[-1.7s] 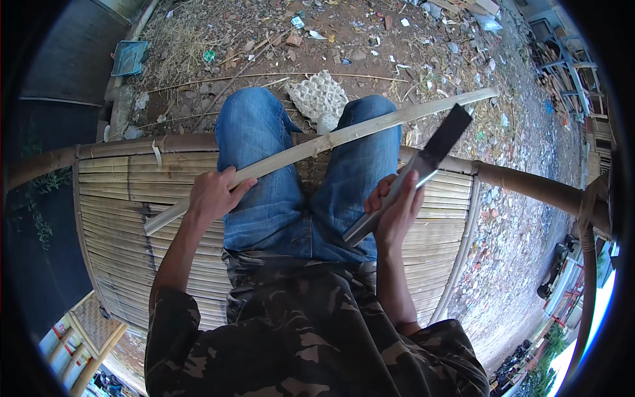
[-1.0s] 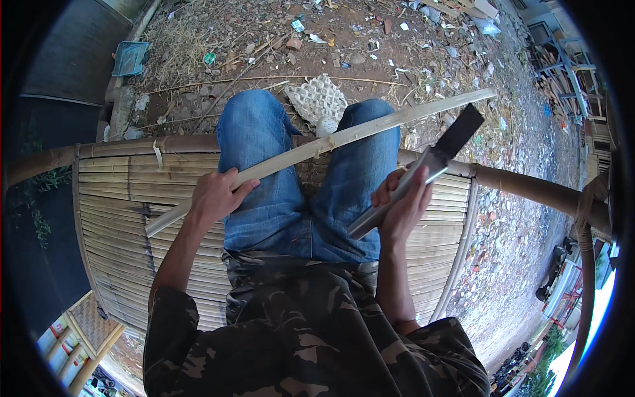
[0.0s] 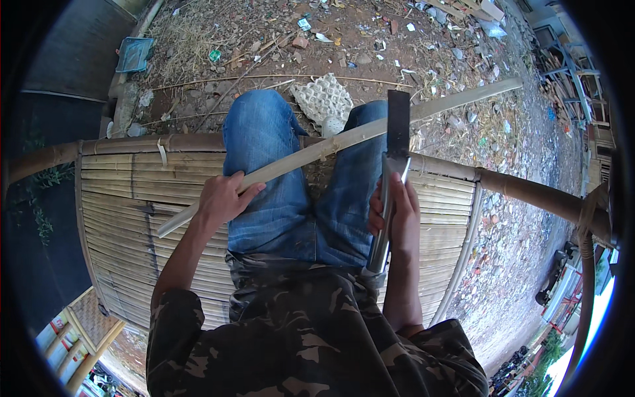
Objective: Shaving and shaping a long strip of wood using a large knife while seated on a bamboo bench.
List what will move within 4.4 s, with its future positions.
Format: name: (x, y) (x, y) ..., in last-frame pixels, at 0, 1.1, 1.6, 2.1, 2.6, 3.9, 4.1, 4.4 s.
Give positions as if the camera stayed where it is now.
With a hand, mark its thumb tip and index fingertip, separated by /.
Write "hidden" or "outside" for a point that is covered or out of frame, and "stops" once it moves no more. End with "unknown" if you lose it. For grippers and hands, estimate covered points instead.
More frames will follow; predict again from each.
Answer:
long bamboo strip: (332, 144) (303, 163) (299, 167) (295, 171) (296, 172) (303, 182) (303, 183) (312, 189)
large metal-handled knife: (395, 171) (413, 179) (345, 196) (363, 189) (318, 206) (357, 186) (342, 196) (389, 189)
left hand: (263, 187)/(239, 190) (222, 200)/(207, 190) (266, 189)/(258, 176) (267, 194)/(258, 179) (267, 195)/(257, 180) (267, 213)/(260, 198) (262, 217)/(255, 202) (275, 220)/(264, 210)
right hand: (400, 173)/(384, 184) (419, 174)/(403, 188) (347, 193)/(343, 209) (347, 194)/(344, 212) (325, 219)/(338, 214) (352, 215)/(359, 180) (348, 220)/(354, 185) (388, 193)/(381, 192)

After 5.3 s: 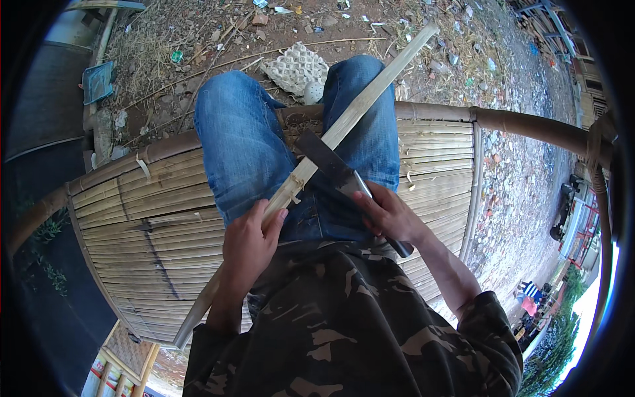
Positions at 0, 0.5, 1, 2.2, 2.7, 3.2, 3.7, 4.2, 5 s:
long bamboo strip: (304, 173) (302, 173) (309, 168) (310, 159) (305, 174) (303, 179) (315, 166) (306, 184) (303, 185)
large metal-handled knife: (352, 187) (352, 184) (382, 144) (341, 195) (355, 168) (357, 174) (337, 200) (344, 185) (370, 157)
left hand: (284, 210)/(270, 207) (281, 215)/(266, 211) (280, 214)/(270, 209) (286, 205)/(271, 213) (285, 217)/(272, 231) (283, 220)/(274, 236) (282, 222)/(269, 236) (282, 227)/(270, 238) (264, 222)/(266, 246)
right hand: (360, 181)/(359, 190) (356, 181)/(357, 190) (376, 152)/(372, 167) (354, 219)/(341, 184) (364, 200)/(351, 168) (368, 200)/(354, 171) (360, 207)/(345, 177) (355, 208)/(344, 176) (369, 195)/(361, 163)

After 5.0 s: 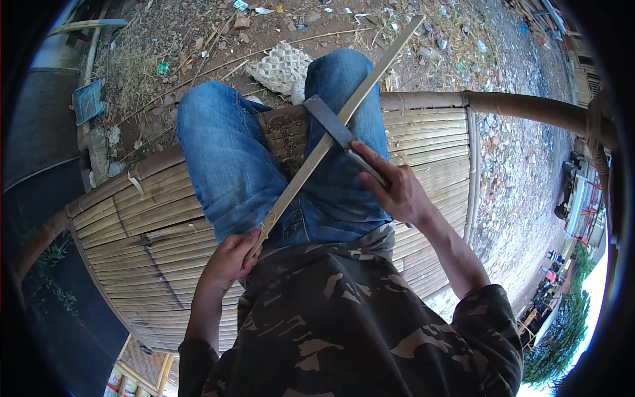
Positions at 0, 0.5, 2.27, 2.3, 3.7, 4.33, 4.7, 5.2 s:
long bamboo strip: (292, 189) (304, 180) (290, 199) (290, 196) (283, 186) (283, 183) (284, 190) (265, 185)
large metal-handled knife: (356, 155) (325, 211) (403, 135) (406, 133) (388, 140) (366, 146) (373, 156) (420, 124)
left hand: (256, 228)/(259, 252) (260, 230)/(262, 252) (250, 244)/(254, 265) (250, 242)/(254, 263) (248, 233)/(245, 249) (251, 240)/(237, 243) (247, 243)/(245, 261) (215, 241)/(210, 251)
right hand: (358, 194)/(348, 162) (346, 218)/(329, 187) (394, 159)/(386, 135) (403, 153)/(392, 132) (387, 148)/(380, 170) (370, 150)/(368, 173) (375, 159)/(371, 181) (423, 120)/(412, 139)

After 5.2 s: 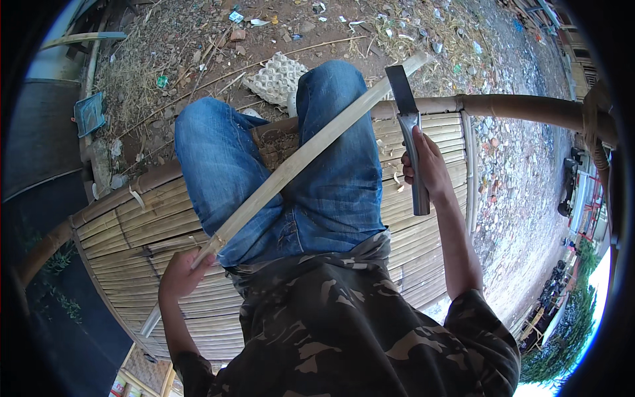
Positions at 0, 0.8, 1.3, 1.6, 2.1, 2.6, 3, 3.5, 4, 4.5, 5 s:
long bamboo strip: (260, 198) (296, 164) (291, 168) (281, 177) (291, 177) (285, 177) (284, 173) (255, 184) (274, 169) (290, 171) (290, 170)
large metal-handled knife: (411, 131) (402, 155) (405, 160) (418, 146) (392, 155) (402, 147) (400, 151) (439, 157) (407, 165) (382, 166) (420, 135)
left hand: (213, 253)/(209, 262) (290, 189)/(303, 158) (285, 187)/(289, 160) (282, 188)/(280, 165) (286, 186)/(283, 174) (285, 184)/(279, 170) (287, 182)/(280, 163) (242, 202)/(239, 173) (273, 180)/(271, 156) (288, 184)/(286, 160) (289, 184)/(287, 161)
right hand: (413, 127)/(404, 147) (406, 154)/(396, 164) (405, 157)/(399, 168) (416, 144)/(412, 159) (389, 160)/(385, 167) (399, 151)/(396, 159) (401, 147)/(398, 160) (440, 154)/(432, 164) (402, 180)/(413, 158) (387, 177)/(390, 148) (410, 151)/(417, 126)

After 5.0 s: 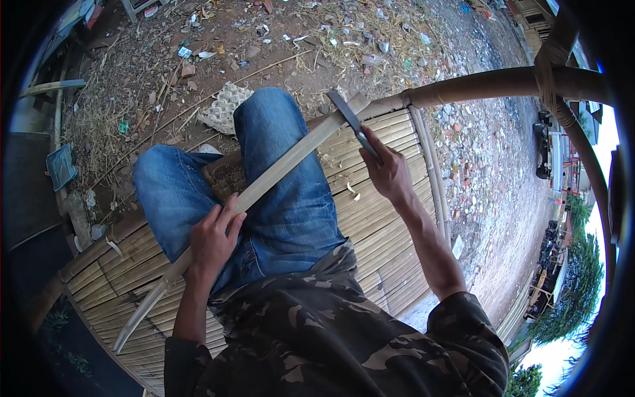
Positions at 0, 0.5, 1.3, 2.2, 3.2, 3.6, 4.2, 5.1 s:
long bamboo strip: (241, 202) (240, 202) (242, 206) (188, 238) (208, 111) (237, 72) (314, 93) (299, 117)
large metal-handled knife: (363, 140) (348, 151) (373, 183) (379, 196) stops
left hand: (242, 215)/(236, 194) (241, 215)/(235, 194) (251, 212)/(242, 194) (175, 254)/(163, 255) (241, 155)/(245, 140) (250, 95)/(260, 94) (303, 89)/(308, 98) (259, 216)/(258, 214)
right hand: (356, 159)/(357, 132) (354, 155)/(353, 129) (371, 182)/(379, 172) (282, 170)/(287, 161) (278, 184)/(283, 189) (282, 168)/(285, 158) (292, 159)/(285, 160) (298, 106)/(284, 111)

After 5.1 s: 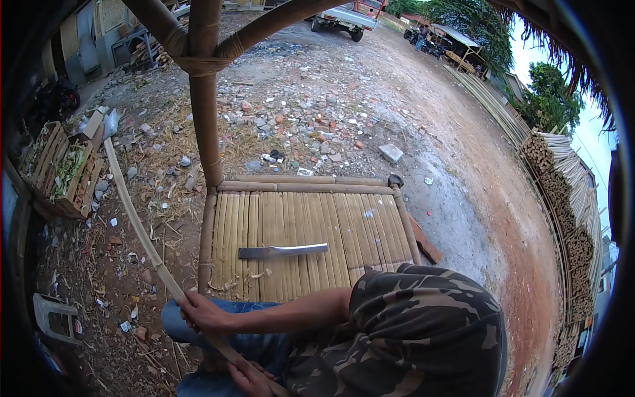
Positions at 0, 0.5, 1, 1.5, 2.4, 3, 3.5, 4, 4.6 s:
long bamboo strip: (184, 301) (208, 329) (227, 334) (228, 333) (238, 331) (232, 319) (239, 331) (237, 330) (233, 319)
large metal-handled knife: (283, 251) (283, 251) (283, 251) (275, 255) (249, 303) (252, 314) (243, 302) (233, 287) (252, 311)
left hand: (241, 359)/(246, 356) (249, 383)/(258, 389) (241, 352)/(233, 354) (230, 342)/(250, 350) (243, 337)/(253, 346) (245, 337)/(256, 346) (246, 338)/(257, 348) (247, 339)/(259, 348) (251, 342)/(263, 350)
right hand: (176, 297)/(179, 305) (196, 313)/(193, 308) (222, 300)/(223, 287) (281, 259)/(279, 249) (256, 291)/(251, 286) (258, 303)/(254, 300) (258, 299)/(253, 294) (251, 286)/(247, 283) (257, 299)/(251, 295)

